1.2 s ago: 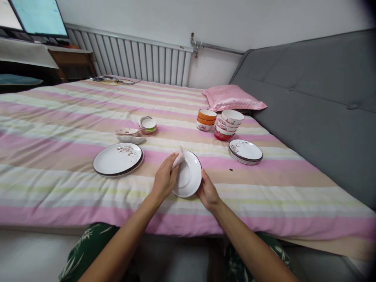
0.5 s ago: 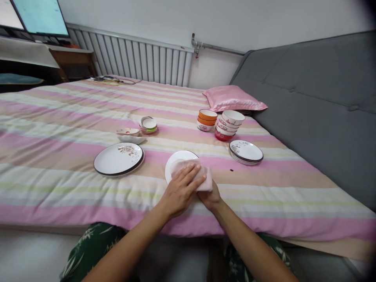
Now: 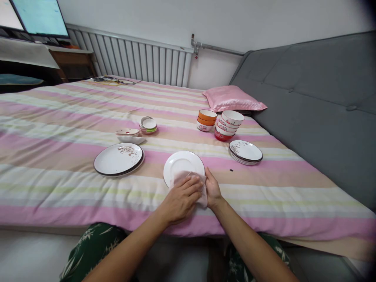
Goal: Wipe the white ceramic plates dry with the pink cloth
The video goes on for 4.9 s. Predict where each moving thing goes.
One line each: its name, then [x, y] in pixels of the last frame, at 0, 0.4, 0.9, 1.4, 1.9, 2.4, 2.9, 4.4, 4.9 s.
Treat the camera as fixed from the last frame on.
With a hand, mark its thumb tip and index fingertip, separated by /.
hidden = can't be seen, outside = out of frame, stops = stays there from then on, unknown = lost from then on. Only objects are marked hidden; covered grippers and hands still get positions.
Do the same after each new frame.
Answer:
pink cloth: [194, 186] [187, 185] [165, 180] [166, 173] [192, 169] [192, 169] [181, 157] [172, 169] [182, 176]
left hand: [196, 201]/[205, 196] [193, 206]/[193, 208] [183, 197]/[180, 201] [163, 170]/[160, 177] [185, 179]/[192, 169] [189, 179]/[197, 168] [176, 166]/[181, 157] [171, 171]/[166, 177] [182, 184]/[179, 187]
right hand: [204, 167]/[190, 171] [206, 166]/[193, 163] [206, 166]/[194, 163] [205, 167]/[195, 163] [202, 171]/[193, 167] [201, 171]/[192, 166] [201, 171]/[192, 166] [203, 167]/[194, 163] [203, 168]/[194, 164]

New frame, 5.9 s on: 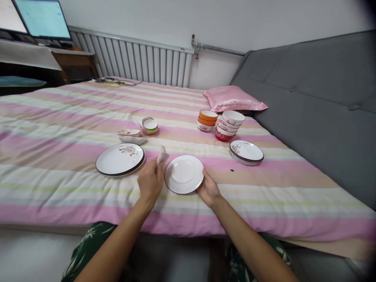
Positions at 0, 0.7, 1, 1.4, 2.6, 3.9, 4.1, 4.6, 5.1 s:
pink cloth: [162, 157] [175, 165] [175, 166] [184, 169] [165, 166] [181, 157] [177, 156] [168, 164] [168, 167]
left hand: [161, 164]/[162, 164] [184, 173]/[185, 163] [188, 174]/[192, 164] [190, 179]/[196, 170] [159, 160]/[155, 171] [177, 166]/[182, 156] [174, 165]/[177, 155] [166, 167]/[164, 169] [168, 170]/[167, 170]

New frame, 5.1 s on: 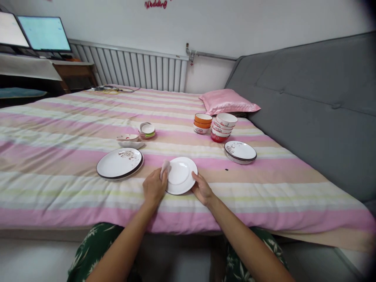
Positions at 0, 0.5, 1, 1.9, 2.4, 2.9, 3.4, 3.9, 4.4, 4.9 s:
white floral plate with dark rim: [180, 175] [183, 176] [185, 175] [236, 137] [245, 148] [242, 148] stops
right hand: [192, 173]/[188, 166] [193, 180]/[193, 168] [197, 178]/[195, 167] [253, 146]/[246, 139] [253, 156]/[242, 150] [247, 155]/[237, 151] [245, 157]/[237, 152] [242, 158]/[236, 151] [214, 160]/[211, 150] [184, 176]/[183, 164]

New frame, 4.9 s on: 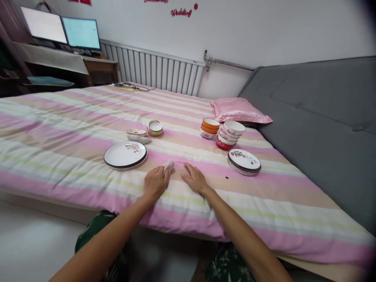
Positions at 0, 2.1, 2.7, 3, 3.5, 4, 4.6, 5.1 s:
pink cloth: [169, 167] [202, 151] [212, 147] [216, 145] [201, 141] [195, 145] [189, 157] [206, 140]
white floral plate with dark rim: [125, 154] [117, 154] [184, 134] [193, 151] [193, 149] [193, 147] [193, 147] [188, 137]
left hand: [168, 170]/[166, 171] [98, 153]/[97, 154] [173, 136]/[172, 133] [186, 146]/[186, 146] [187, 143]/[187, 145] [189, 140]/[190, 143] [186, 140]/[187, 143] [181, 134]/[183, 132]
right hand: [183, 175]/[183, 163] [202, 146]/[203, 144] [213, 142]/[214, 141] [218, 140]/[217, 140] [203, 144]/[203, 137] [195, 147]/[194, 141] [192, 159]/[186, 157] [205, 141]/[203, 136]

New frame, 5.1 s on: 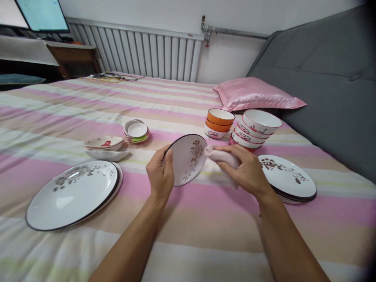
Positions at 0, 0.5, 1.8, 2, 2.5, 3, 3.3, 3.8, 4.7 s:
pink cloth: [223, 159] [230, 153] [231, 152] [232, 158] [239, 158] [208, 159] [209, 162] [208, 163] [217, 176]
white floral plate with dark rim: [186, 160] [204, 165] [199, 160] [198, 160] [198, 160] [195, 165] [196, 166] [199, 166] [201, 167]
left hand: [172, 152]/[175, 144] [197, 171]/[207, 156] [191, 163]/[197, 153] [191, 164]/[197, 152] [191, 164]/[197, 153] [193, 168]/[200, 161] [194, 168]/[201, 161] [193, 173]/[204, 160] [186, 161]/[190, 159]
right hand: [220, 162]/[215, 150] [235, 147]/[229, 132] [244, 142]/[245, 139] [245, 143]/[249, 139] [256, 142]/[258, 145] [211, 170]/[207, 160] [217, 166]/[203, 152] [213, 164]/[202, 157] [217, 162]/[218, 138]

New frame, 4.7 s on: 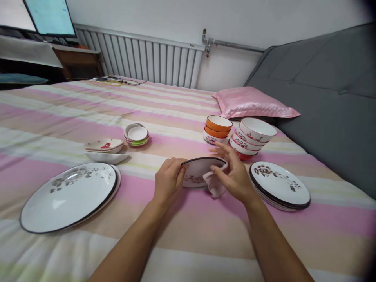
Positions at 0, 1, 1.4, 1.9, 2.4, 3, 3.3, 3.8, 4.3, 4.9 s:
pink cloth: [215, 181] [211, 174] [212, 169] [199, 174] [212, 175] [219, 184] [219, 183] [219, 183] [212, 168] [206, 174]
left hand: [185, 165]/[189, 163] [180, 162]/[184, 160] [185, 166]/[188, 163] [193, 173]/[193, 179] [188, 181]/[192, 184] [191, 175]/[195, 173] [192, 174]/[197, 172] [190, 171]/[193, 169] [183, 166]/[186, 165] [188, 170]/[192, 166]
right hand: [214, 167]/[217, 145] [215, 160]/[214, 164] [219, 161]/[211, 153] [204, 176]/[197, 167] [210, 174]/[206, 166] [211, 177]/[205, 167] [209, 177]/[205, 167] [224, 175]/[223, 164] [216, 161]/[210, 156] [212, 167]/[209, 160]

